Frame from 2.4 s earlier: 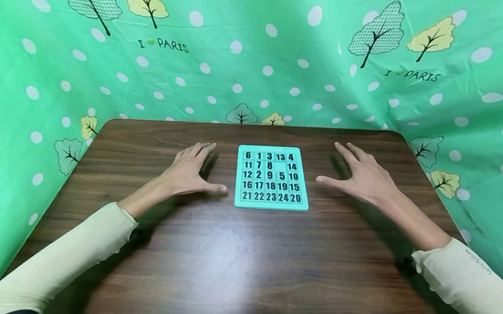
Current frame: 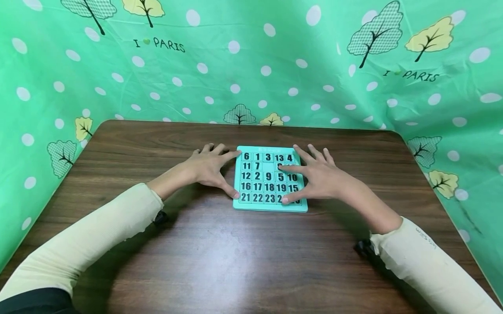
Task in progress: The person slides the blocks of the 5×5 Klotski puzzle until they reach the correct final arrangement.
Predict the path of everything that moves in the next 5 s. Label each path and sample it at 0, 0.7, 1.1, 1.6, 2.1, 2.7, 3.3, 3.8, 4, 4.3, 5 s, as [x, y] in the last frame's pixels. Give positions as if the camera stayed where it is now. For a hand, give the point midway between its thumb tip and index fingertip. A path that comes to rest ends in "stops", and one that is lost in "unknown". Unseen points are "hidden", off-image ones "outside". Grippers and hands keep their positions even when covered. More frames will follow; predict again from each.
number 7 tile: [258, 167] [266, 166] [268, 167] hidden hidden hidden hidden hidden [269, 166] stops
number 11 tile: [247, 167] [247, 167] [247, 167] [247, 166] [258, 167] stops
right hand: [287, 183] [275, 184] [275, 182] [257, 183] [267, 180] unknown

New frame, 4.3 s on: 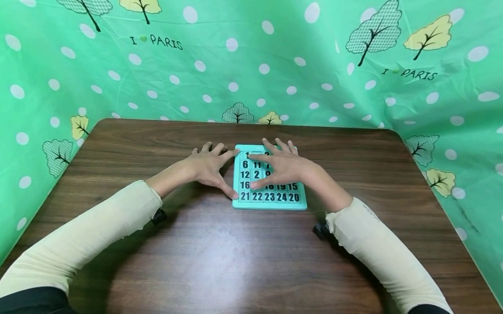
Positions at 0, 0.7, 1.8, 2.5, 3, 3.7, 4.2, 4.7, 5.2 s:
number 11 tile: [257, 165] [257, 163] [257, 155] [257, 155] [257, 155] [257, 155] [257, 155] [251, 155] [246, 155]
number 12 tile: [245, 174] [245, 174] [245, 174] [254, 174] stops
right hand: [257, 170] [264, 177] [266, 178] [265, 189] [257, 176] [254, 169] [256, 176] [258, 169] [265, 174]

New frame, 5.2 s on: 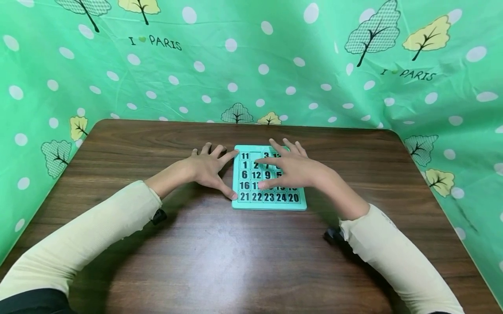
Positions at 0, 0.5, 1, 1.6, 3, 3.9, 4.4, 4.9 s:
number 11 tile: [245, 156] [245, 156] [245, 156] [245, 156] [245, 156] [257, 157] stops
number 1 tile: [245, 165] [245, 165] [245, 165] [245, 165] [245, 165] [245, 165] [246, 160] [252, 155]
number 2 tile: [255, 165] [255, 156] [255, 155] [255, 155] [268, 156] stops
right hand: [265, 174] [264, 171] [273, 179] [272, 167] [271, 169] [265, 169] [255, 174] [261, 175]

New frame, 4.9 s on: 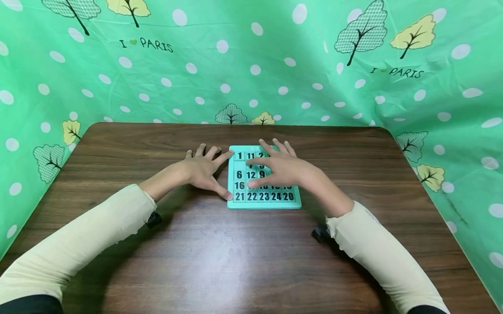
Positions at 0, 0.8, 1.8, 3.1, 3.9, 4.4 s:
number 8 tile: hidden hidden hidden hidden [280, 164] [268, 164]
number 11 tile: [251, 156] [251, 156] [258, 164] stops
right hand: [255, 174] [263, 179] [265, 179] [277, 177] [288, 175] [279, 177]

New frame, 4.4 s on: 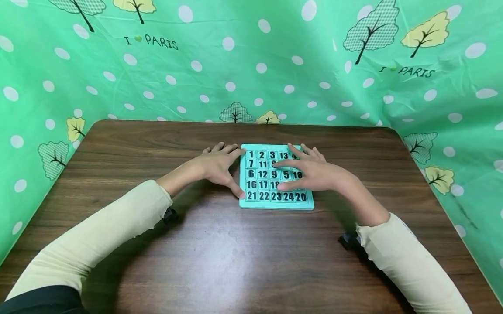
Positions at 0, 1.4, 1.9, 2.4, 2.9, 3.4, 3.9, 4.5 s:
number 13 tile: [283, 155] [283, 155] [283, 155] [283, 155] [291, 166] [296, 165] stops
number 4 tile: [294, 155] [288, 155] stops
right hand: [284, 178] [298, 169] [302, 176] [301, 170] [299, 177] [304, 178] [295, 181] [287, 188]

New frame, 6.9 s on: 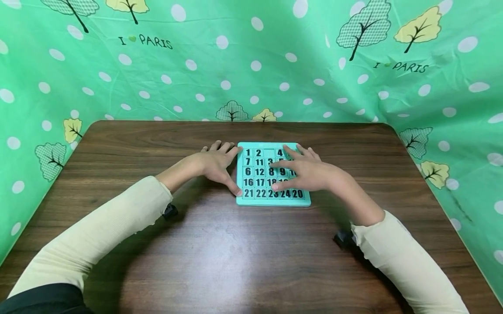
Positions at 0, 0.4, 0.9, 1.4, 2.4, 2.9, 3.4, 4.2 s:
number 13 tile: [292, 162] [292, 162] hidden hidden [292, 162] [281, 162] stops
number 4 tile: [280, 153] [275, 153] [270, 153] stops

